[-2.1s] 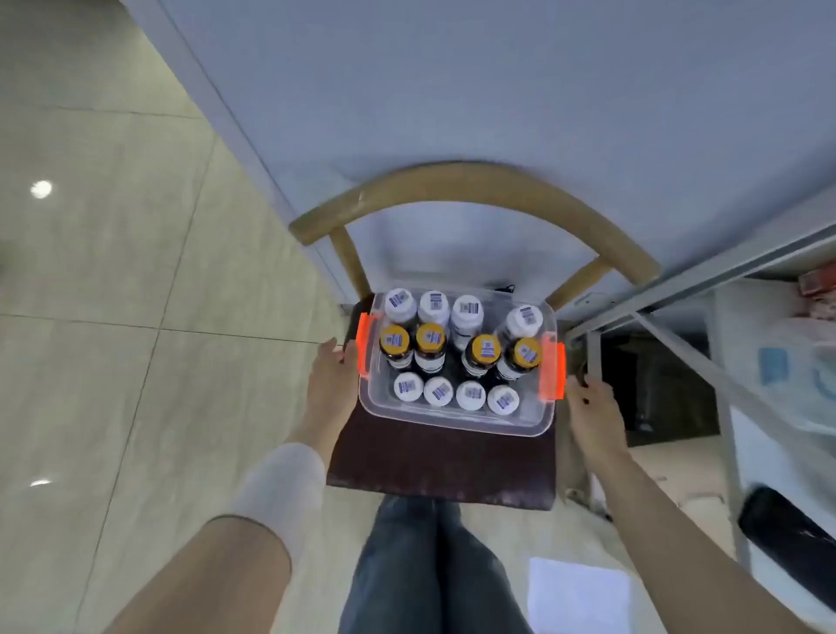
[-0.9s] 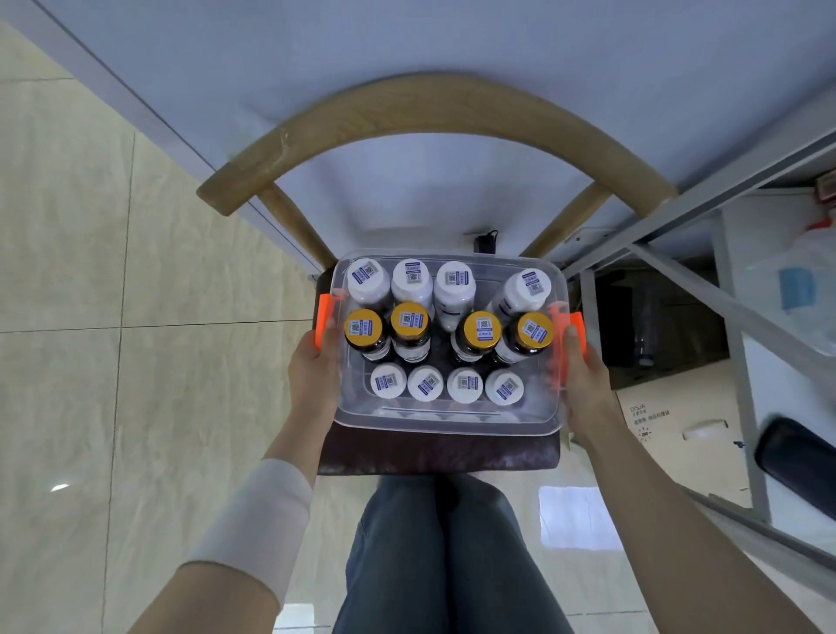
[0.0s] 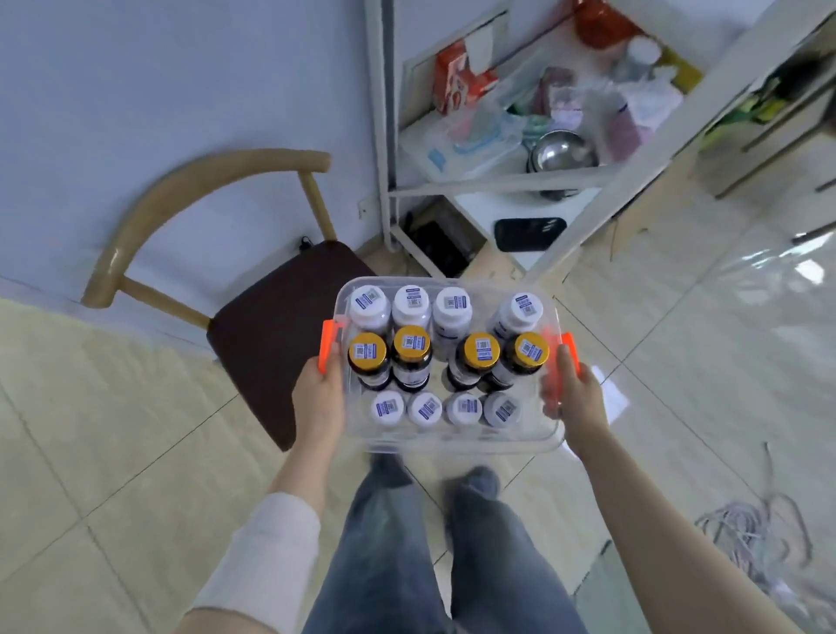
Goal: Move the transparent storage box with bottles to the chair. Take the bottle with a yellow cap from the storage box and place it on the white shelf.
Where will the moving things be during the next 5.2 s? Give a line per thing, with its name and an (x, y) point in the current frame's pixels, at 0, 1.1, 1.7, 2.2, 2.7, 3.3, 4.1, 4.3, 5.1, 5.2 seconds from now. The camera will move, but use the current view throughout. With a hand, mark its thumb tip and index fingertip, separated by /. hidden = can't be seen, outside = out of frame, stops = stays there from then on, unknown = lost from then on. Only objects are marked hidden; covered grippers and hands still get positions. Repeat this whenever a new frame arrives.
transparent storage box with orange latches: (448, 365) outside outside outside outside outside outside stops
dark bottle with yellow cap: (370, 358) (835, 234) outside outside outside outside outside outside outside outside
dark bottle with yellow cap: (411, 356) outside outside outside outside outside outside outside outside outside
dark bottle with yellow cap: (474, 359) outside outside outside outside outside outside stops
dark bottle with yellow cap: (522, 357) outside outside outside outside outside outside stops
white bottle with blue label: (452, 315) outside outside outside outside outside outside stops
white bottle with blue label: (519, 316) outside outside outside outside outside outside stops
left hand: (331, 334)/(343, 369) (815, 199)/(808, 226) outside outside outside outside outside outside outside outside
right hand: (559, 341)/(546, 367) outside outside outside outside outside outside outside outside outside

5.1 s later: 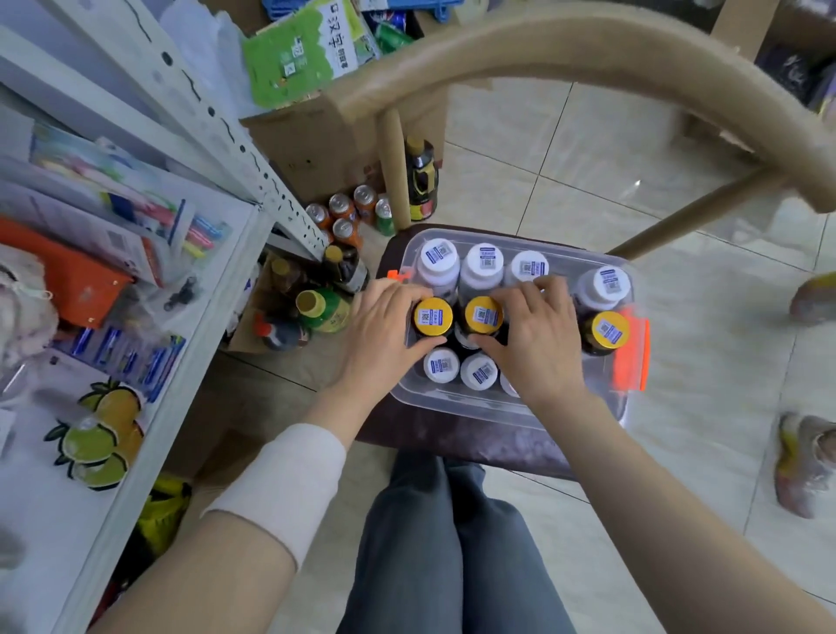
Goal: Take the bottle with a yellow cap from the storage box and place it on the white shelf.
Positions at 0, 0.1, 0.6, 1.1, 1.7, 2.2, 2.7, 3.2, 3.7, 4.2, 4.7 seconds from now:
dark bottle with yellow cap: (432, 320) (433, 321) (427, 493) hidden hidden hidden hidden hidden hidden hidden hidden
dark bottle with yellow cap: (481, 319) (490, 321) (655, 256) hidden hidden hidden hidden hidden hidden hidden hidden
left hand: (441, 338)/(426, 293) (444, 339)/(427, 288) (454, 522)/(381, 394) unknown
right hand: (476, 341)/(505, 308) (484, 341)/(514, 311) (644, 262)/(728, 138) unknown

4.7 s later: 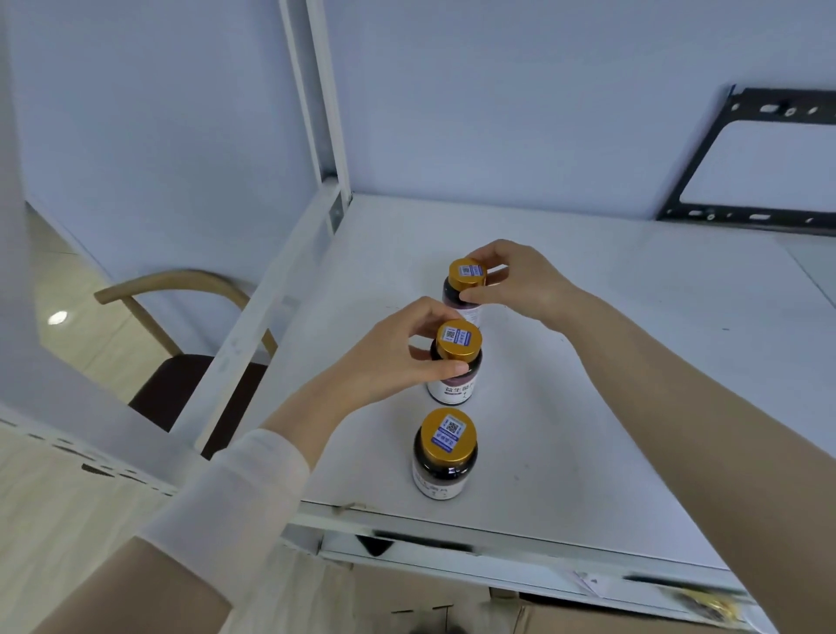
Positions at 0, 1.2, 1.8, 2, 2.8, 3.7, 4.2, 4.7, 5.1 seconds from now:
left hand: (466, 363)/(467, 318) outside unknown

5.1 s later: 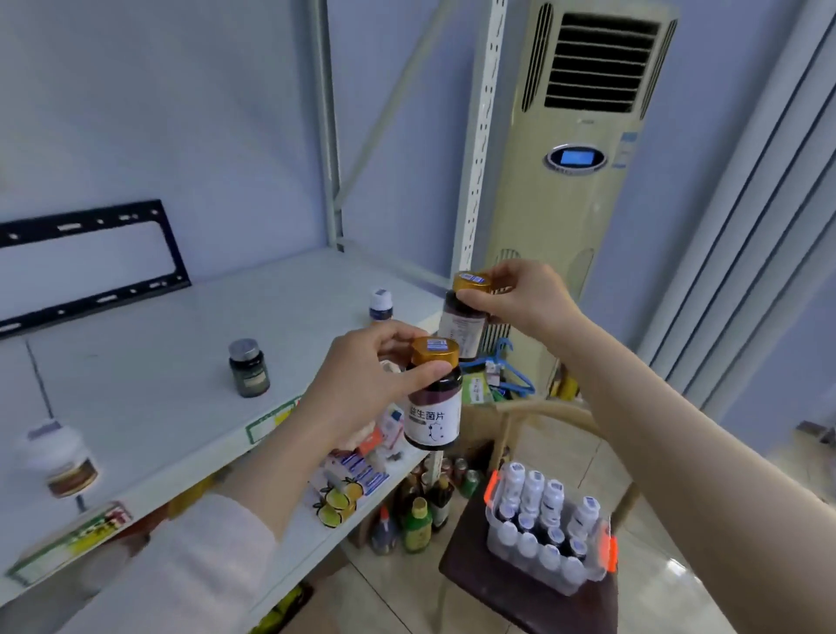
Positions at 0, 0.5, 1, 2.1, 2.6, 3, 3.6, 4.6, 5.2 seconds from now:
dark bottle with yellow cap: (432, 393) (64, 352) hidden outside outside outside outside outside hidden
dark bottle with yellow cap: (464, 315) (193, 256) outside outside outside outside outside hidden hidden
left hand: (448, 369)/(439, 341) (109, 298)/(90, 261) outside outside outside outside outside outside (122, 399)/(138, 349)
right hand: (455, 291)/(474, 281) (149, 223)/(188, 209) outside outside outside outside outside outside (192, 424)/(235, 380)

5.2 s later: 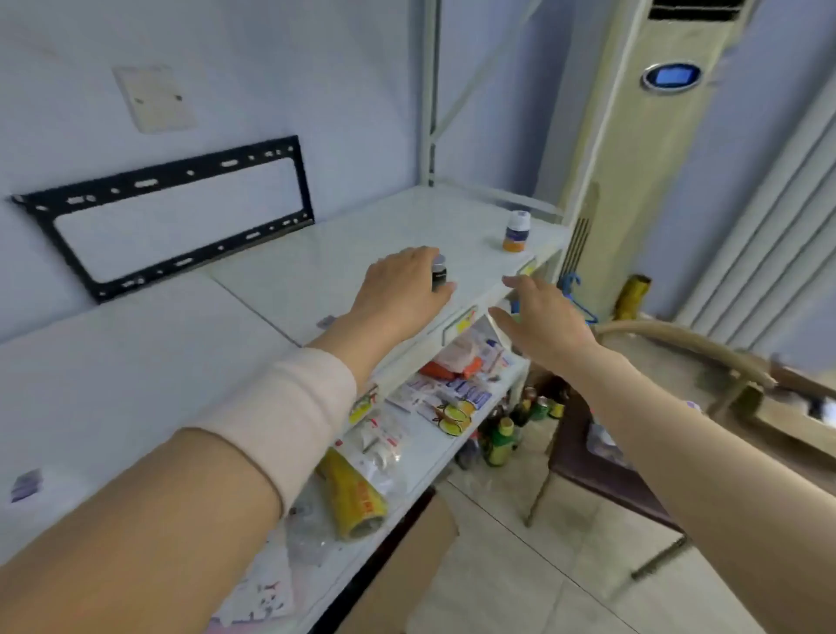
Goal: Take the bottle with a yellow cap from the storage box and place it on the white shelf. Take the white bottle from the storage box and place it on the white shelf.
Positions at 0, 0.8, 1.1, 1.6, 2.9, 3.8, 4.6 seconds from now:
white bottle with blue label: hidden hidden (657, 402) (657, 402) (709, 318) (648, 329) (440, 405)
white bottle with blue label: hidden (688, 417) (688, 417) (688, 417) (750, 325) (653, 298) (453, 328)
left hand: (451, 277)/(434, 242) (741, 360)/(728, 351) (717, 383)/(704, 377) (670, 395)/(666, 376) (712, 315)/(700, 306) (646, 312)/(614, 300) (430, 371)/(379, 358)
right hand: (491, 302)/(504, 270) (815, 400)/outside (763, 405)/(774, 399) (694, 410)/(708, 399) (751, 315)/(754, 311) (651, 287)/(633, 272) (436, 315)/(413, 288)

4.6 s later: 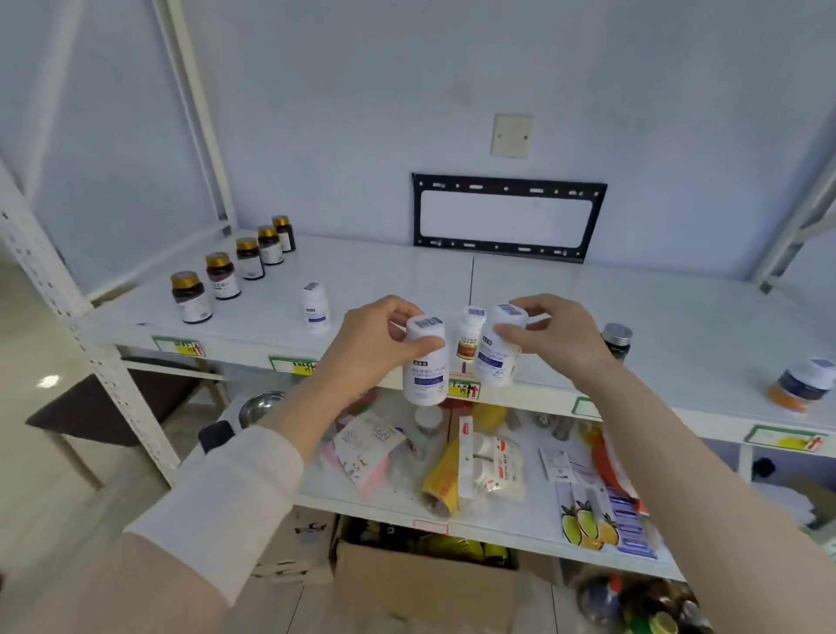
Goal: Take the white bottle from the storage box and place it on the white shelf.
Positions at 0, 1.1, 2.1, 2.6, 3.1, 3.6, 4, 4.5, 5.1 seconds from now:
white bottle with blue label: (425, 361) (325, 256) (329, 273) (329, 275) (329, 275) hidden hidden hidden hidden
white bottle with blue label: (500, 344) (355, 245) (343, 250) (343, 252) (343, 252) hidden hidden hidden hidden
left hand: (437, 339)/(423, 313) (333, 255)/(333, 242) (337, 276)/(338, 261) (329, 221)/(333, 217) (459, 245)/(470, 228) (810, 547)/(827, 518) outside outside outside
right hand: (496, 326)/(507, 304) (353, 242)/(362, 234) (344, 254)/(348, 242) (366, 224)/(381, 217) (506, 280)/(535, 265) outside outside outside outside

